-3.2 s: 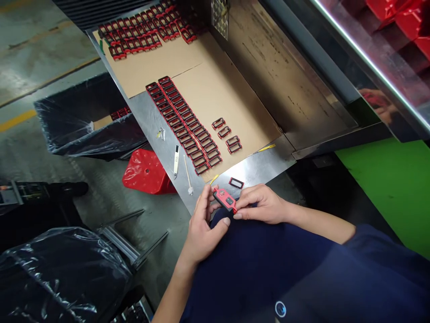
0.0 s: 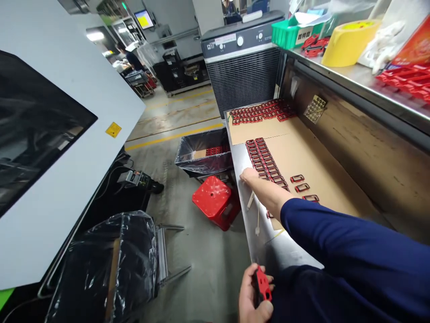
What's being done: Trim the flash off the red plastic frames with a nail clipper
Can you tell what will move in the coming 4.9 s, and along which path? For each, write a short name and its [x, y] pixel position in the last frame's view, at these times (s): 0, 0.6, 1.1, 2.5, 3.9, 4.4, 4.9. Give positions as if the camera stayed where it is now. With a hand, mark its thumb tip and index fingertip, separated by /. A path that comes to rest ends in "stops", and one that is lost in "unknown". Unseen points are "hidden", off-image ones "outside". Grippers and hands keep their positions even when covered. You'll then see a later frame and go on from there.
red and black plastic frame: [263, 285] [327, 273] [352, 277] [324, 267] hidden [244, 152] [244, 152]
metal nail clipper with yellow lever: hidden [361, 257] [411, 265] [396, 251] [359, 223] [374, 221] [412, 237]
left hand: [265, 305]/[256, 266] [344, 303]/[321, 248] [375, 317]/[341, 251] [341, 301]/[308, 253] [246, 148]/[238, 149] [310, 229]/[302, 221] [327, 256]/[316, 232]
right hand: [234, 172]/[238, 173] [365, 292]/[349, 272] [380, 306]/[377, 300] [371, 278]/[365, 263] [352, 274]/[344, 279] [359, 272]/[356, 277] [381, 262]/[374, 262]

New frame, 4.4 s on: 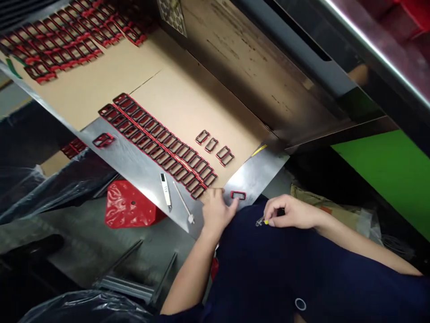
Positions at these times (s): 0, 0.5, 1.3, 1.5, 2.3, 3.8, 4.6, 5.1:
red and black plastic frame: [238, 195] [239, 204] [258, 242] [258, 243] [259, 242] [135, 182] [113, 145] [113, 145]
red and black plastic frame: [227, 159] [227, 159] [227, 159] [227, 159] [227, 159] [227, 159] [227, 159] [240, 164]
metal nail clipper with yellow lever: [263, 221] [271, 200] [275, 242] [275, 243] [275, 244] [261, 223] [264, 216] [276, 213]
left hand: [231, 194]/[222, 191] [249, 208]/[235, 194] [265, 249]/[251, 231] [264, 249]/[251, 232] [271, 255]/[252, 231] [147, 174]/[140, 178] [207, 151]/[202, 147] [239, 164]/[239, 165]
right hand: [267, 224]/[267, 224] [278, 204]/[274, 202] [281, 252]/[280, 251] [279, 254]/[278, 253] [280, 255]/[273, 255] [267, 224]/[264, 226] [270, 219]/[271, 221] [282, 216]/[280, 216]

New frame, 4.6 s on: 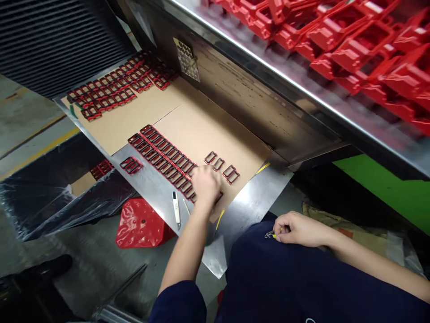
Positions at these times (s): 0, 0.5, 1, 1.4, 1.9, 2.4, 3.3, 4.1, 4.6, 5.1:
red and black plastic frame: [233, 178] [247, 182] [263, 246] [268, 259] [270, 263] [266, 263] [266, 266] [244, 279] [143, 193] [144, 171]
metal nail clipper with yellow lever: [271, 235] [283, 232] [281, 244] [281, 249] [284, 258] [282, 260] [285, 268] [270, 245] [275, 240] [274, 239]
left hand: [215, 171]/[211, 168] [245, 182]/[245, 184] [265, 250]/[252, 224] [280, 276]/[261, 237] [278, 276]/[260, 240] [276, 275]/[256, 239] [279, 282]/[252, 242] [263, 297]/[233, 261] [155, 187]/[152, 191] [155, 166]/[145, 170]
right hand: [278, 238]/[279, 241] [289, 235]/[288, 235] [288, 251]/[285, 251] [283, 259]/[280, 260] [289, 273]/[287, 269] [287, 276]/[284, 272] [291, 284]/[285, 281] [277, 253]/[280, 247] [279, 241]/[279, 245] [278, 242]/[278, 245]

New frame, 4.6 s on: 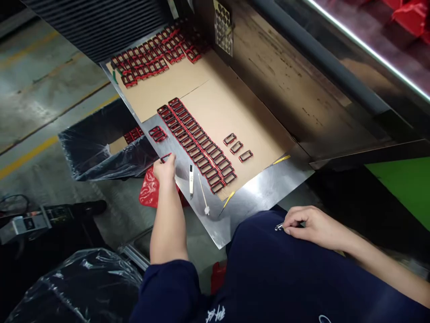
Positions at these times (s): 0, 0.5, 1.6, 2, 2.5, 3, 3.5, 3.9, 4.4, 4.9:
red and black plastic frame: [165, 158] [168, 139] [171, 145] stops
red and black plastic frame: [246, 156] [246, 156] [265, 218] [267, 222] [264, 221] [274, 239] [272, 238] [271, 238] [272, 240] [264, 239]
metal nail clipper with yellow lever: [280, 227] [280, 226] [287, 222] [283, 223] [284, 260] [293, 244] [293, 244] [294, 245] [296, 249] [287, 246]
left hand: [175, 155]/[172, 159] [178, 136]/[169, 138] [277, 230]/[267, 210] [270, 229]/[275, 212] [276, 238]/[264, 210] [286, 260]/[273, 228] [284, 259]/[271, 227] [286, 261]/[271, 226] [290, 268]/[272, 227] [281, 265]/[252, 223]
right hand: [285, 229]/[284, 233] [283, 229]/[282, 232] [296, 225]/[290, 223] [291, 227]/[288, 226] [296, 266]/[293, 258] [294, 260]/[295, 259] [292, 257]/[292, 256] [294, 258]/[292, 256] [297, 262]/[293, 259] [290, 250]/[294, 251]

